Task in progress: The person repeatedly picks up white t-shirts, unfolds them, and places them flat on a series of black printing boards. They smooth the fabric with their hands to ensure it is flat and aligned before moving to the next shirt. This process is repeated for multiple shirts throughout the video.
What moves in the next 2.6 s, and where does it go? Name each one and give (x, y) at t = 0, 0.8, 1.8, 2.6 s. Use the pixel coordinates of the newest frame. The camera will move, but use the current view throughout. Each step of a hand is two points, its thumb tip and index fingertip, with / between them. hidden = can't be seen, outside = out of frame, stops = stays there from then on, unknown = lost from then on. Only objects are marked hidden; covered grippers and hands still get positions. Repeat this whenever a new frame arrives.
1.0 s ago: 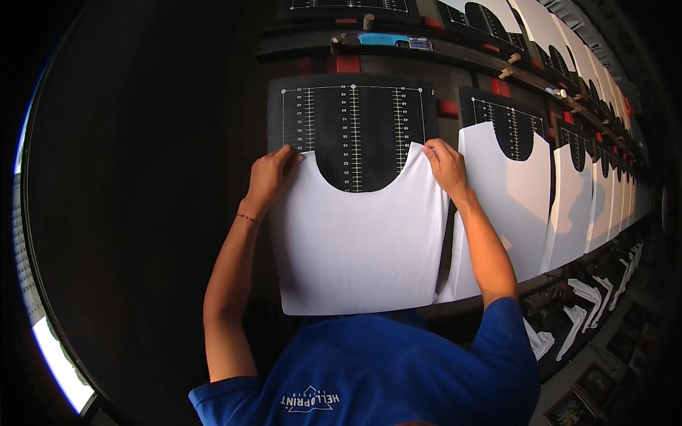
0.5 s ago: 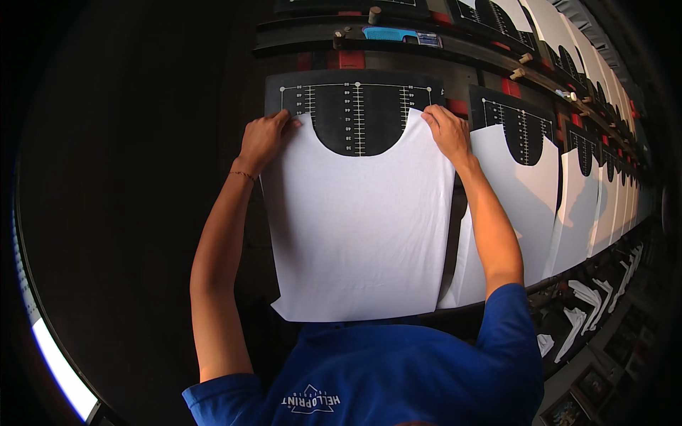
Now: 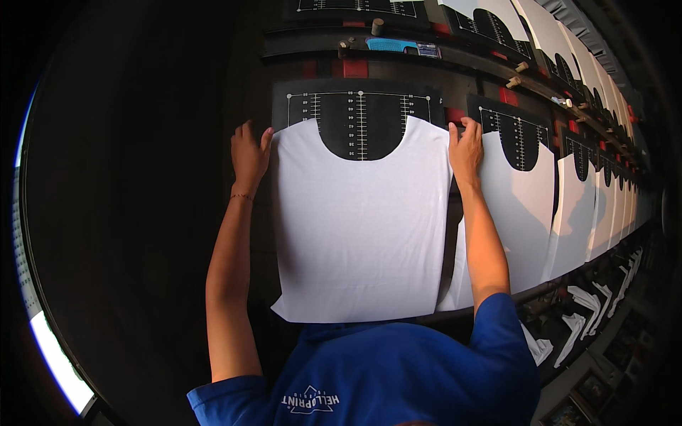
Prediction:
left hand: (272, 128)/(254, 123) (257, 236)/(260, 240) (277, 271)/(288, 271) (260, 138)/(264, 143)
right hand: (452, 124)/(464, 120) (461, 239)/(464, 238) (442, 276)/(434, 276) (447, 134)/(443, 134)

